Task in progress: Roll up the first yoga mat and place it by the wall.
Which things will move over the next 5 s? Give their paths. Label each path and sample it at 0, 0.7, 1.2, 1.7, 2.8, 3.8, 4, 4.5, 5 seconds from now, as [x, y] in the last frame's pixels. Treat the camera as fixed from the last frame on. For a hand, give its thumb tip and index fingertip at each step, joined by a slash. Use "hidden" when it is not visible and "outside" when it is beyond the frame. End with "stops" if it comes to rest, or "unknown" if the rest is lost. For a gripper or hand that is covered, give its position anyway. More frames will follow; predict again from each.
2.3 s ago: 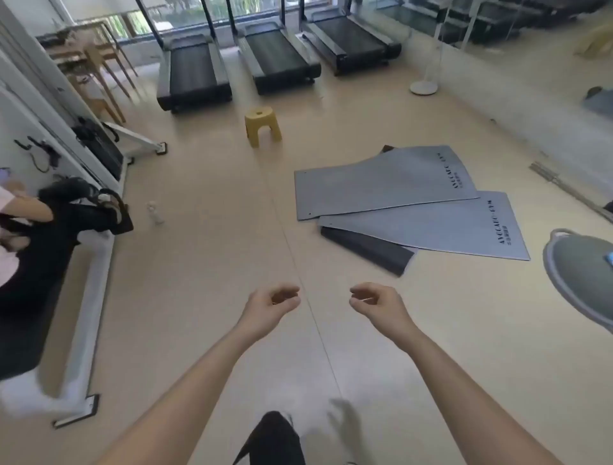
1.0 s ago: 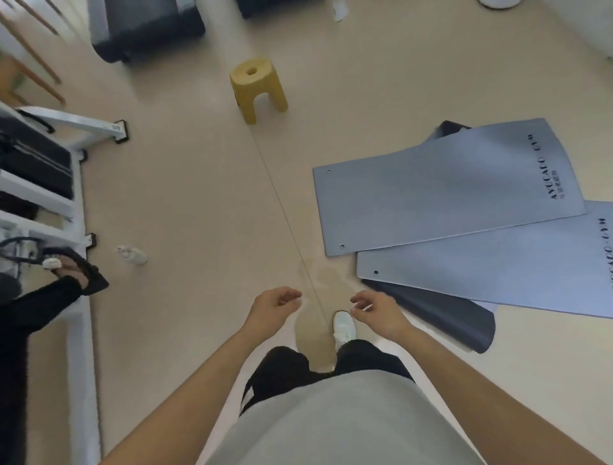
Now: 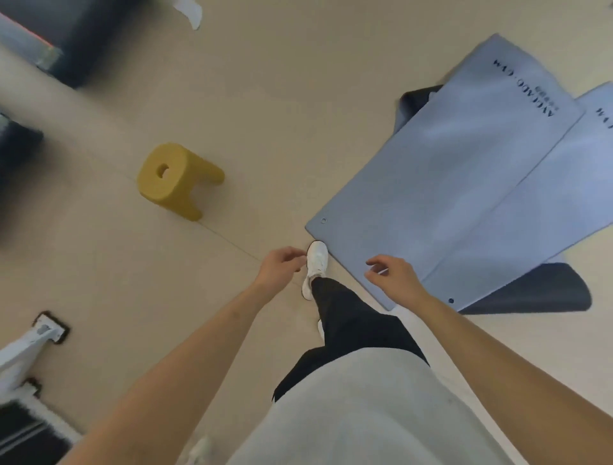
blue-grey yoga mat with black underside: [448, 173] [448, 173] [370, 235] [365, 221] [373, 139] [314, 132] [315, 141] [316, 152] [312, 152]
left hand: [303, 261]/[308, 259] [319, 210]/[318, 210] [318, 229]/[313, 219] [319, 204]/[317, 203] [319, 138]/[322, 137] [281, 126]/[280, 124] [284, 136]/[291, 135] [277, 154]/[301, 149] [273, 157]/[287, 152]
right hand: [366, 273]/[366, 267] [340, 235]/[346, 235] [323, 245]/[336, 243] [330, 249]/[341, 241] [326, 153]/[326, 153] [285, 155]/[279, 167] [294, 161]/[290, 171] [306, 172]/[303, 181] [274, 170]/[292, 173]

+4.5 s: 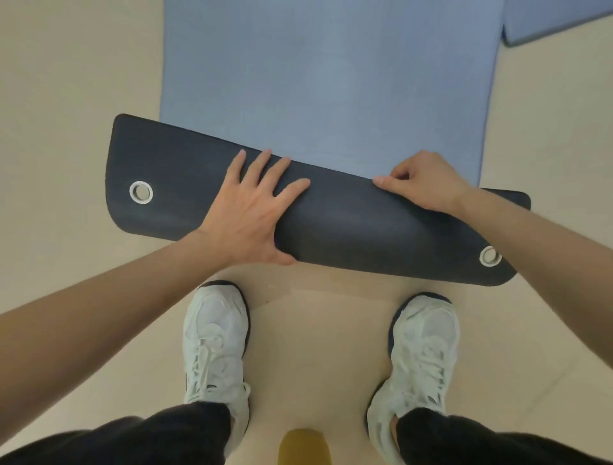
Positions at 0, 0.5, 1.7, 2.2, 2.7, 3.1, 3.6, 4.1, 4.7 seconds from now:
blue-grey yoga mat with black underside: [326, 125] [326, 132] [322, 104] [323, 102] [325, 79] [329, 56] [323, 94] [314, 151] [315, 142]
left hand: [294, 260]/[296, 178] [295, 275]/[288, 226] [300, 236]/[307, 172] [304, 206]/[306, 155] [298, 189]/[290, 122] [308, 134]/[293, 95] [305, 158]/[283, 127] [293, 229]/[279, 193] [312, 247]/[315, 189]
right hand: [376, 178]/[394, 197] [351, 280]/[363, 223] [350, 207]/[359, 170] [346, 240]/[358, 177] [354, 175]/[356, 134] [356, 166]/[379, 94] [361, 175]/[383, 139] [350, 237]/[360, 214] [344, 218]/[360, 177]

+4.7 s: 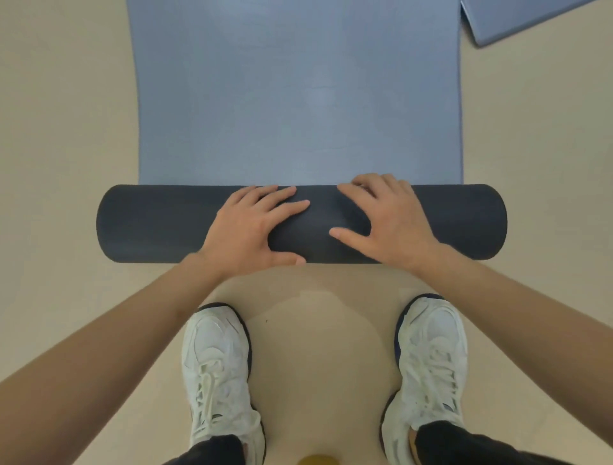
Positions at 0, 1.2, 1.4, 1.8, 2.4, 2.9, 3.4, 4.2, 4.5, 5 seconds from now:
blue-grey yoga mat with black underside: [300, 153] [299, 74] [299, 63] [301, 73] [300, 206] [292, 177] [283, 138] [280, 93] [280, 90] [273, 210]
left hand: [305, 260]/[303, 200] [289, 177]/[281, 97] [284, 174]/[283, 83] [287, 170]/[286, 101] [295, 292]/[283, 212] [318, 259]/[294, 195] [308, 162]/[292, 117] [283, 185]/[284, 90] [281, 169]/[289, 89] [267, 294]/[280, 213]
right hand: [335, 227]/[347, 185] [335, 166]/[354, 103] [343, 177]/[353, 90] [352, 171]/[350, 96] [356, 280]/[337, 219] [348, 215]/[353, 158] [344, 212]/[359, 134] [338, 176]/[345, 96] [340, 165]/[340, 87] [332, 288]/[326, 215]

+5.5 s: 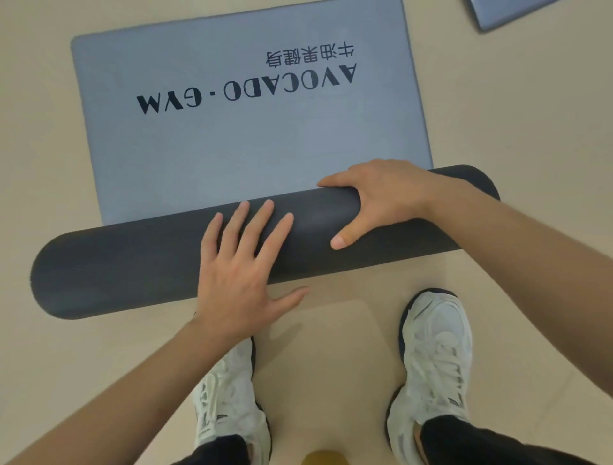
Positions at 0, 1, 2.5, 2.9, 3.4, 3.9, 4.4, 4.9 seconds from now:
blue-grey yoga mat with black underside: [266, 201] [255, 131] [250, 201] [235, 176] [234, 139] [228, 156] [245, 109] [239, 123]
left hand: [306, 285]/[283, 217] [289, 204]/[269, 129] [265, 250]/[260, 169] [319, 226]/[300, 143] [322, 152]/[305, 85] [356, 244]/[361, 171] [382, 182]/[382, 109] [417, 245]/[368, 136]
right hand: [331, 242]/[319, 181] [313, 161]/[312, 88] [336, 238]/[346, 167] [344, 160]/[377, 115] [414, 158]/[462, 103] [396, 203]/[417, 170] [413, 167]/[413, 124] [414, 183]/[409, 145]

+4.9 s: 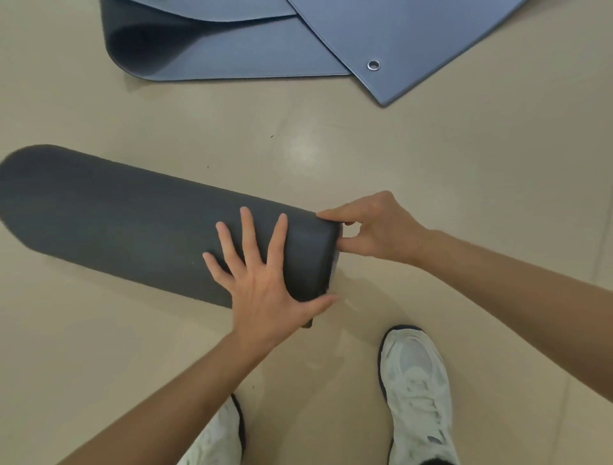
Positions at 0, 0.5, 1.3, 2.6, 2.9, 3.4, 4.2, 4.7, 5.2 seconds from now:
blue-grey yoga mat with black underside: [177, 230] [156, 221] [174, 185] [209, 151] [158, 230] outside outside outside outside
left hand: [341, 293]/[281, 216] [114, 330]/outside unknown
right hand: [335, 240]/[321, 213] [140, 208]/[141, 198] unknown

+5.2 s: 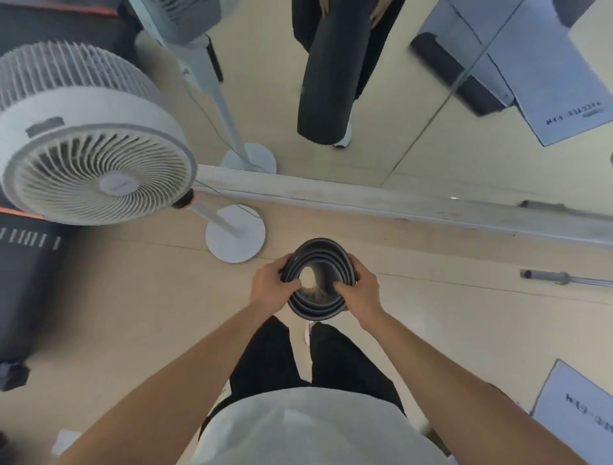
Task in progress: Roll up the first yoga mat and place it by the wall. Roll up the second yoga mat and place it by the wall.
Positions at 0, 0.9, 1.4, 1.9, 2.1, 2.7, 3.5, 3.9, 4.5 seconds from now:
blue-grey yoga mat with black underside: [318, 279] [303, 210] [288, 201] [279, 199] [281, 196] [281, 196] [281, 196] hidden hidden
left hand: [298, 285]/[300, 257] [279, 176]/[281, 165] [276, 172]/[250, 162] [262, 183]/[257, 180] [264, 191]/[261, 181] [328, 316]/[335, 315] outside outside outside
right hand: [337, 287]/[335, 258] [306, 189]/[313, 174] [297, 181]/[312, 180] [304, 192]/[317, 189] [312, 197]/[319, 192] [372, 337]/[373, 327] outside outside outside

